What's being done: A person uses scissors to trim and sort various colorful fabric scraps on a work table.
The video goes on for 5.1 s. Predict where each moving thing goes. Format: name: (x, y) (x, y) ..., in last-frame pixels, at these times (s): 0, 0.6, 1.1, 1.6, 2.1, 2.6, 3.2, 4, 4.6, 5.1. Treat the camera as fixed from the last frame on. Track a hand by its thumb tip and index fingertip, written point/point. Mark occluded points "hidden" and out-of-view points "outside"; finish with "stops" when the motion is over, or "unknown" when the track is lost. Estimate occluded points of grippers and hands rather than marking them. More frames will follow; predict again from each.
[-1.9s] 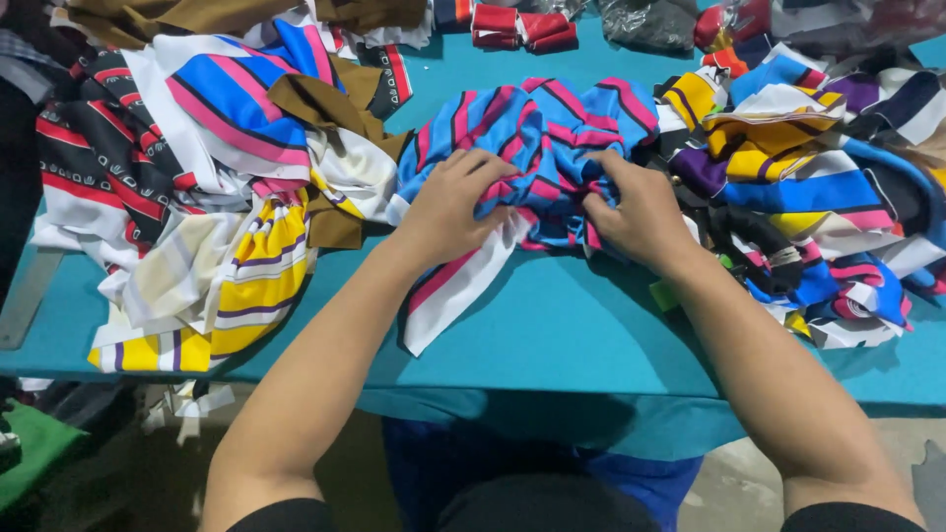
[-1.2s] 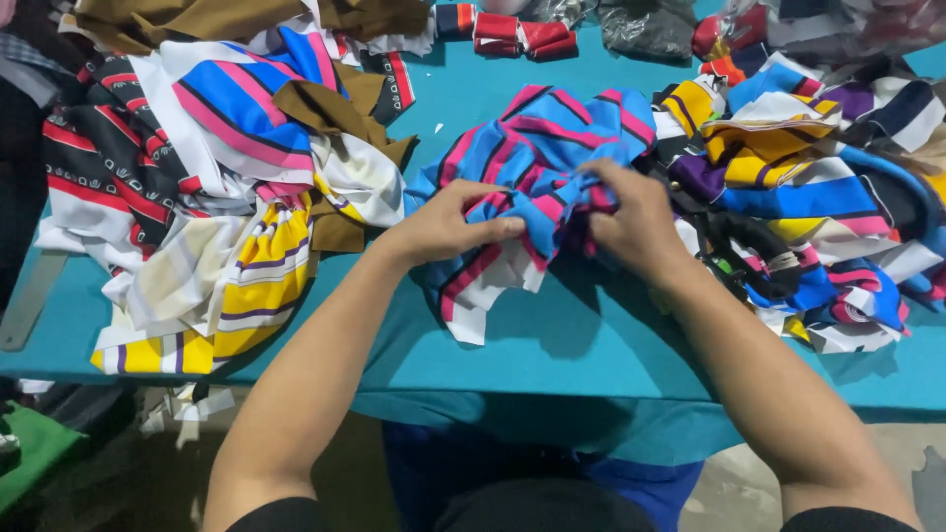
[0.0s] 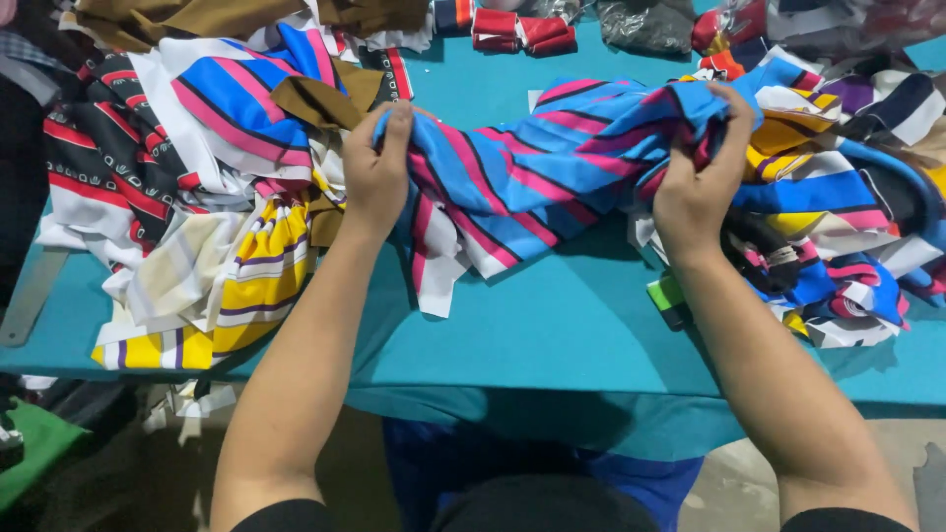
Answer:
blue and pink striped fabric: (547, 170) (523, 159) (509, 239) (516, 196) (493, 160) (487, 139) (479, 146) (521, 128) (470, 128) (483, 201)
left hand: (402, 108)/(429, 127) (549, 211)/(517, 211) (523, 145)/(513, 131) (534, 135)/(493, 112) (540, 266)/(534, 211) (416, 165)/(433, 171) (432, 160)/(427, 166) (336, 106)/(335, 80) (260, 58)/(270, 76) (522, 380)/(528, 356)
right hand: (681, 141)/(711, 89) (596, 179)/(601, 129) (557, 200)/(593, 103) (621, 134)/(629, 110) (617, 128)/(609, 133) (611, 136)/(616, 133) (624, 150)/(631, 105) (710, 116)/(703, 123) (641, 187)/(613, 143) (531, 216)/(546, 141)

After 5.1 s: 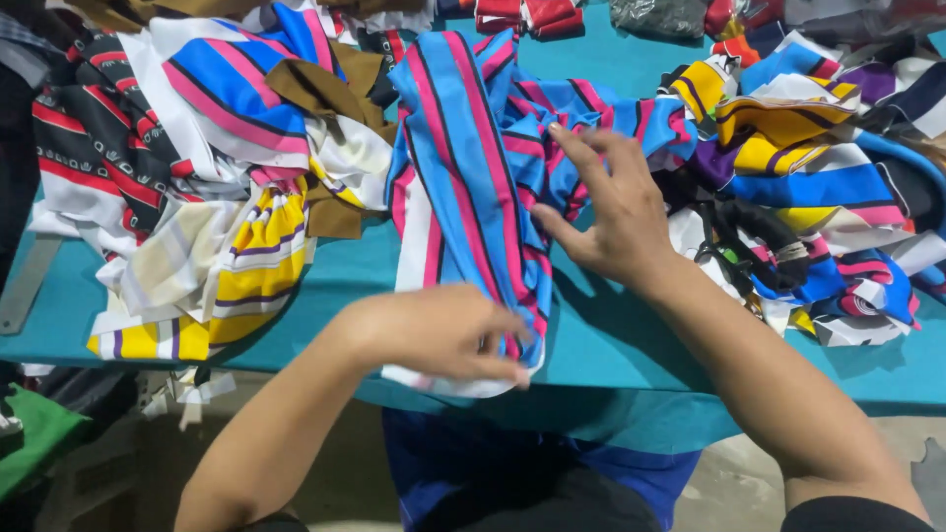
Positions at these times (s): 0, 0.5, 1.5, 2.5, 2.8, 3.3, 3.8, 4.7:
blue and pink striped fabric: (485, 192) (490, 212) (448, 180) (457, 163) (453, 168) (443, 187) (494, 212) (516, 183)
left hand: (522, 377)/(528, 352) (441, 153)/(419, 153) (498, 175)/(496, 165) (430, 192)/(459, 194) (395, 134)/(429, 113) (556, 309)/(561, 300) (537, 266)/(549, 236) (435, 97)/(439, 100)
right hand: (534, 208)/(551, 130) (554, 270)/(540, 269) (575, 184)/(593, 108) (659, 103)/(652, 114) (620, 131)/(617, 139) (565, 186)/(585, 104) (571, 187)/(573, 141) (578, 82)/(581, 18)

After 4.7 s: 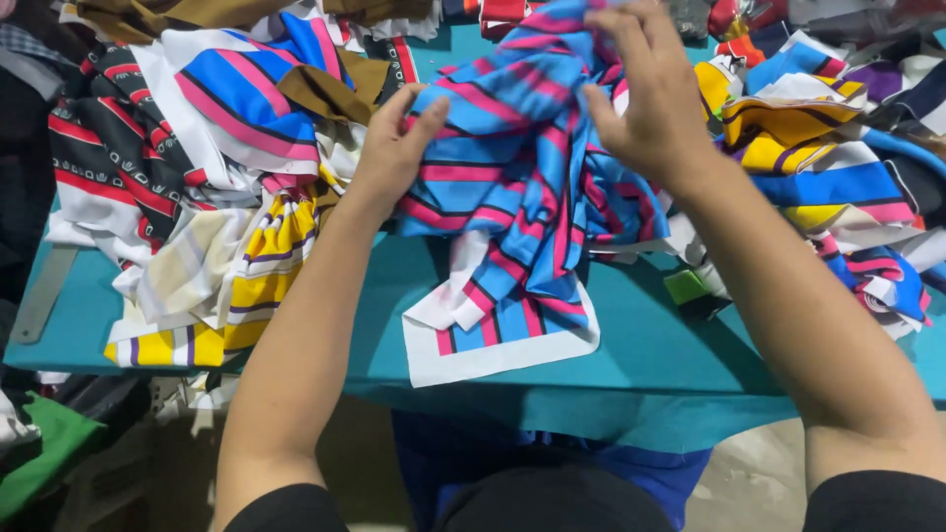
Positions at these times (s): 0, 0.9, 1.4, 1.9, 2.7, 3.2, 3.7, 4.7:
blue and pink striped fabric: (525, 185) (557, 126) (541, 123) (525, 130) (546, 124) (546, 127) stops
left hand: (445, 101)/(448, 104) (477, 165)/(475, 162) (541, 194)/(515, 230) (559, 214)/(555, 224) (446, 96)/(437, 103) (496, 150)/(469, 59) (460, 109)/(446, 47) (460, 156)/(491, 80)
right hand: (586, 84)/(590, 21) (681, 124)/(660, 117) (632, 117)/(624, 101) (578, 159)/(584, 130) (544, 205)/(544, 195) (646, 125)/(629, 123) (674, 126)/(654, 118) (658, 165)/(667, 147)

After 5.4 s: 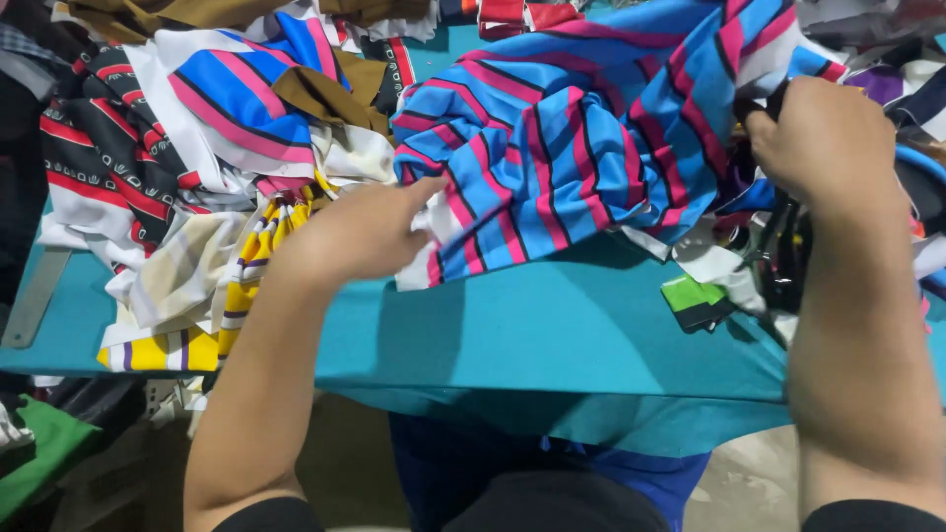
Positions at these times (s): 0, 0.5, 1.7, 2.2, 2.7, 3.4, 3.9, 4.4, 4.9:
blue and pink striped fabric: (569, 148) (530, 163) (512, 126) stops
large black scissors: (757, 111) (664, 172) (541, 176) (528, 171) (502, 159) (519, 158) (559, 152) (635, 133) (645, 119)
left hand: (427, 237)/(444, 182) (565, 110)/(596, 106) (576, 179)/(574, 170) (558, 167)/(559, 154) (528, 147)/(535, 140) (571, 150)/(560, 159) (591, 173)/(576, 175) (601, 201)/(594, 160) (577, 167)/(573, 185)
right hand: (758, 117)/(796, 140) (648, 203)/(686, 195) (613, 257)/(655, 206) (640, 201)/(593, 182) (578, 224)/(581, 168) (560, 278)/(544, 182) (591, 288)/(542, 221) (595, 195)/(604, 147) (583, 185)/(627, 129)

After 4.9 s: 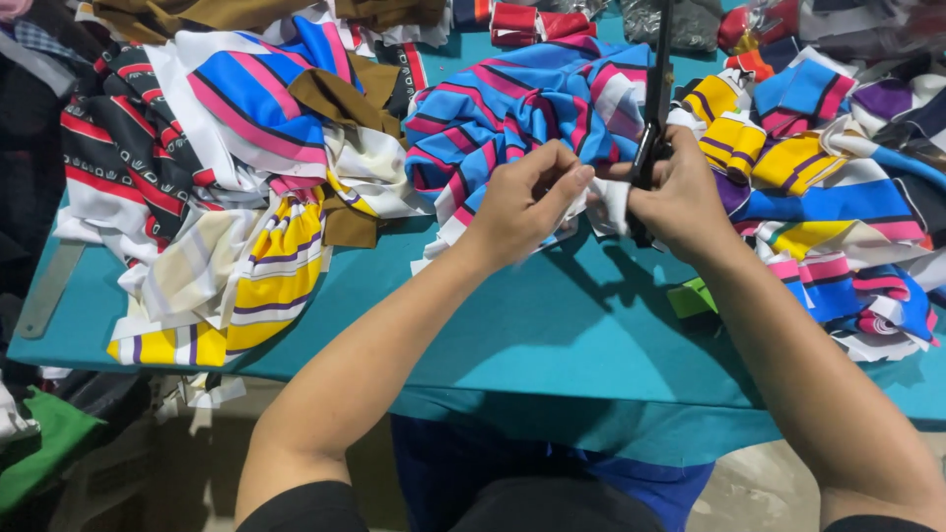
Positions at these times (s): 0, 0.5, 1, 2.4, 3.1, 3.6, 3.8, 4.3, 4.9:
large black scissors: (653, 126) (622, 119) (627, 117) (639, 104) (629, 109) (650, 99) (662, 101) (677, 107) (625, 111)
left hand: (585, 171)/(581, 189) (595, 193)/(589, 192) (596, 194)/(596, 191) (604, 197)/(600, 204) (596, 203)/(584, 170) (589, 196)/(599, 174) (591, 192)/(599, 178) (608, 199)/(628, 192) (535, 203)/(502, 201)
right hand: (590, 190)/(635, 136) (598, 212)/(608, 130) (588, 222)/(617, 131) (599, 194)/(642, 109) (598, 199)/(631, 121) (600, 182)/(650, 114) (606, 173)/(655, 119) (601, 171)/(652, 135) (616, 188)/(650, 127)

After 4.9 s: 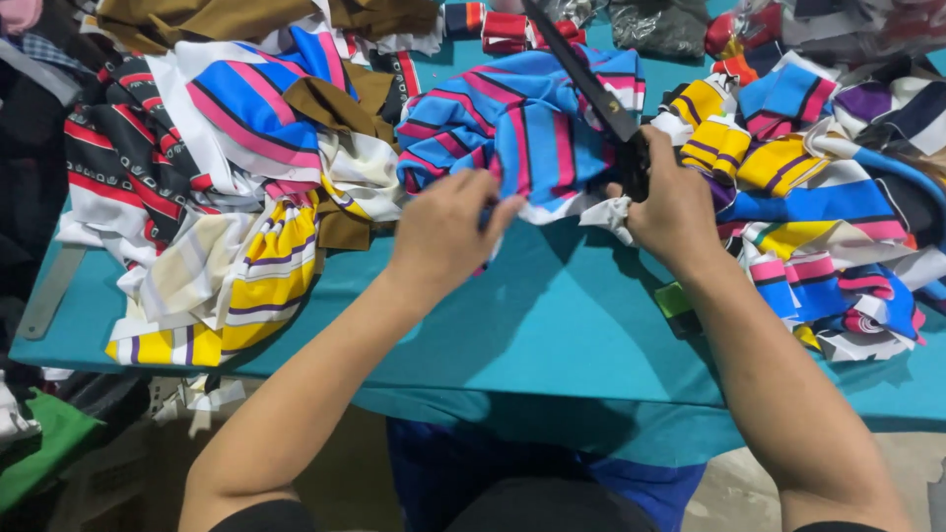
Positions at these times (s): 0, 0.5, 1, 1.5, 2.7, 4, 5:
blue and pink striped fabric: (514, 136) (517, 149) (519, 155) (518, 138) (512, 136) (521, 134) (526, 136)
large black scissors: (612, 115) (652, 111) (666, 102) (627, 107) (637, 107) (702, 105) (699, 113)
left hand: (523, 205)/(491, 204) (466, 194)/(450, 182) (506, 245)/(512, 153) (494, 174)/(492, 127) (516, 204)/(538, 198) (540, 186)/(546, 122) (530, 171)/(554, 148)
right hand: (605, 191)/(637, 131) (600, 179)/(652, 118) (627, 165)/(675, 108) (616, 180)/(649, 120) (593, 178)/(647, 101) (644, 127)/(680, 108) (624, 159)/(677, 119)

